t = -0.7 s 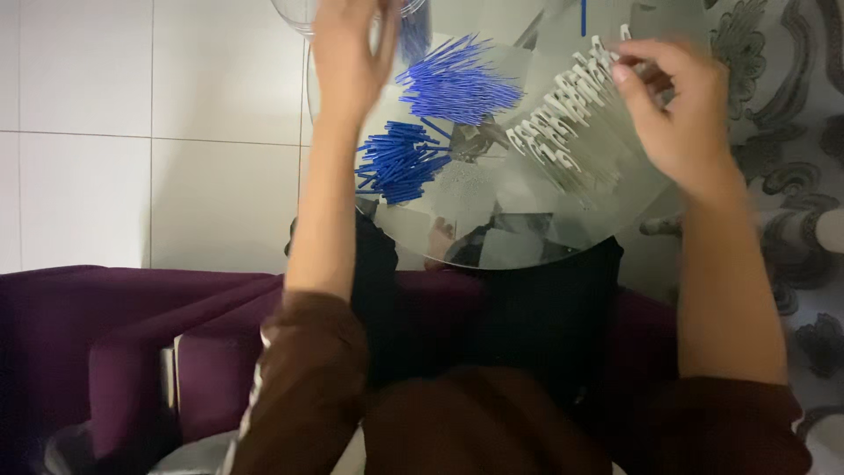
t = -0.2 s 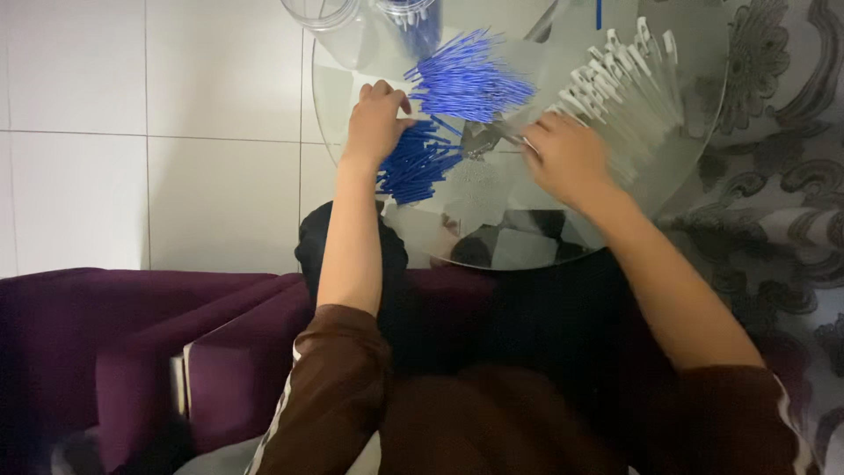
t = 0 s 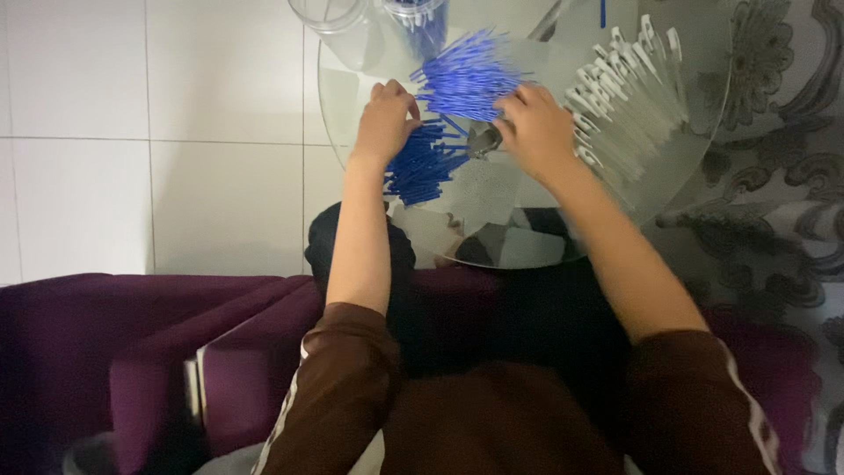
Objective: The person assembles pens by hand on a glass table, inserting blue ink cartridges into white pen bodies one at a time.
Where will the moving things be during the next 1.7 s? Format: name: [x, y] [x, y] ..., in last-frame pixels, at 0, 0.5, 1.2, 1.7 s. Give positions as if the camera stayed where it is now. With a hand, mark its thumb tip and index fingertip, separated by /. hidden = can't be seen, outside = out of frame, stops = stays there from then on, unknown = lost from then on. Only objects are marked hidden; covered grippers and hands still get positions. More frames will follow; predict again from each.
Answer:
thin blue ink cartridge: hidden hidden [497, 136] [516, 133]
left hand: [418, 123]/[414, 119] [417, 104]/[417, 92] [467, 139]/[475, 129] [479, 142]/[489, 132]
right hand: [495, 121]/[498, 110] [468, 107]/[473, 105] [536, 136]/[533, 136] [550, 126]/[547, 128]

